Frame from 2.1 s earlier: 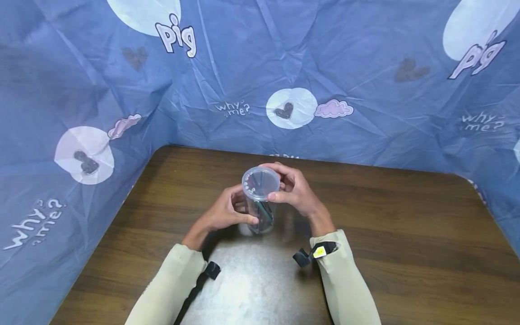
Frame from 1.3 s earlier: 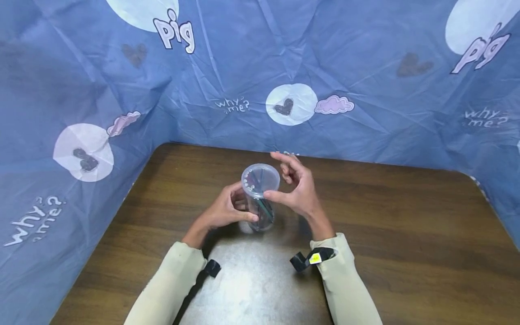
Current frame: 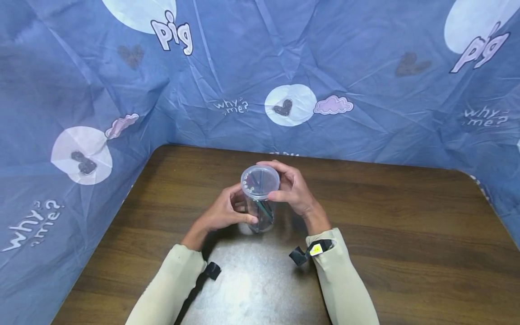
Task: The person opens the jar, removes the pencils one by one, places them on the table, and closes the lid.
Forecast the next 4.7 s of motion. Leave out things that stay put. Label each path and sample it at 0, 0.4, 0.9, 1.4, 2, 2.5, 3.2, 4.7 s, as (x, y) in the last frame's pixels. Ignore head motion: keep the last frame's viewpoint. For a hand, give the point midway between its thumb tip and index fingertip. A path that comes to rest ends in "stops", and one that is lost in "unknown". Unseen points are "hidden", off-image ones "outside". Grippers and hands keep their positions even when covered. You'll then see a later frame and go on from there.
clear round plastic lid: (260, 181) (260, 180) (262, 178) (262, 181) (262, 181) (263, 176) (266, 175) (278, 203)
right hand: (260, 179) (263, 177) (269, 175) (264, 179) (258, 181) (260, 175) (265, 172) (281, 199)

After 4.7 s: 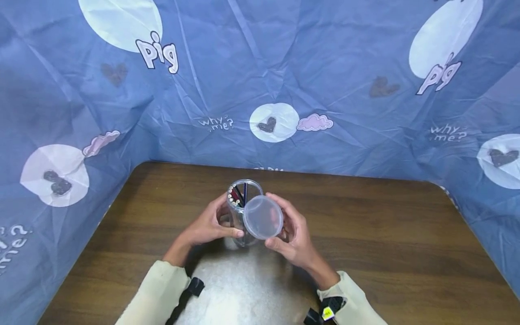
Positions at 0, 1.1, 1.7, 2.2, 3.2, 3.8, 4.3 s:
clear round plastic lid: (263, 217) (251, 282) stops
right hand: (266, 213) (251, 276) (258, 258) (274, 219) (260, 192) (247, 196) (238, 201)

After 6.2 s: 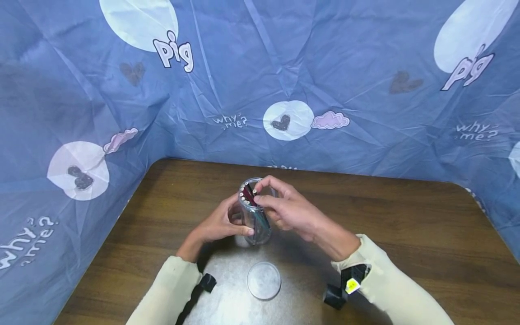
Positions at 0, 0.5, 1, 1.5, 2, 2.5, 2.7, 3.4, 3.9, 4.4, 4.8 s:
black striped pencil: (262, 209) (266, 196) (265, 191) (270, 185) (274, 183) (277, 178) (281, 174) (298, 166) (307, 182) (304, 220) (304, 234)
right hand: (254, 195) (264, 177) (265, 168) (273, 155) (277, 153) (284, 147) (289, 145) (315, 136) (324, 149) (313, 181) (305, 194)

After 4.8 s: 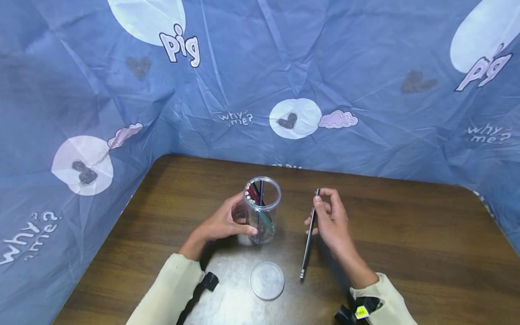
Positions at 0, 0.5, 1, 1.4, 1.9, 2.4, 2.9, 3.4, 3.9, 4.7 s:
black striped pencil: (310, 235) (309, 242) (305, 248) (304, 250) (306, 254) (302, 257) (302, 259) (301, 258) (298, 259) (297, 258)
right hand: (311, 194) (307, 200) (300, 208) (299, 210) (299, 214) (297, 220) stops

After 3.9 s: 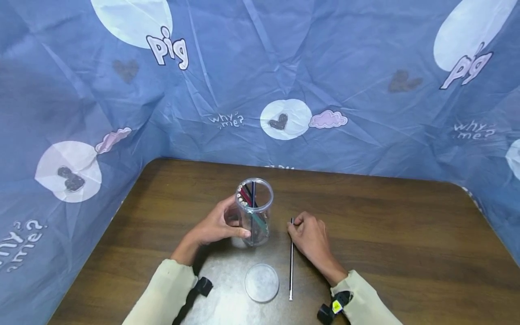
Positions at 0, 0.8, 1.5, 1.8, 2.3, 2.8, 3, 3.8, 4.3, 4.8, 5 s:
green pencil: (258, 218) (258, 218) (258, 218) (258, 218) (258, 218) (258, 218) (258, 218) (258, 218) (258, 218) (249, 208) (250, 208)
right hand: (288, 221) (288, 218) (285, 203) (276, 207) (261, 203) (259, 200) (259, 198) (248, 206) (244, 206) stops

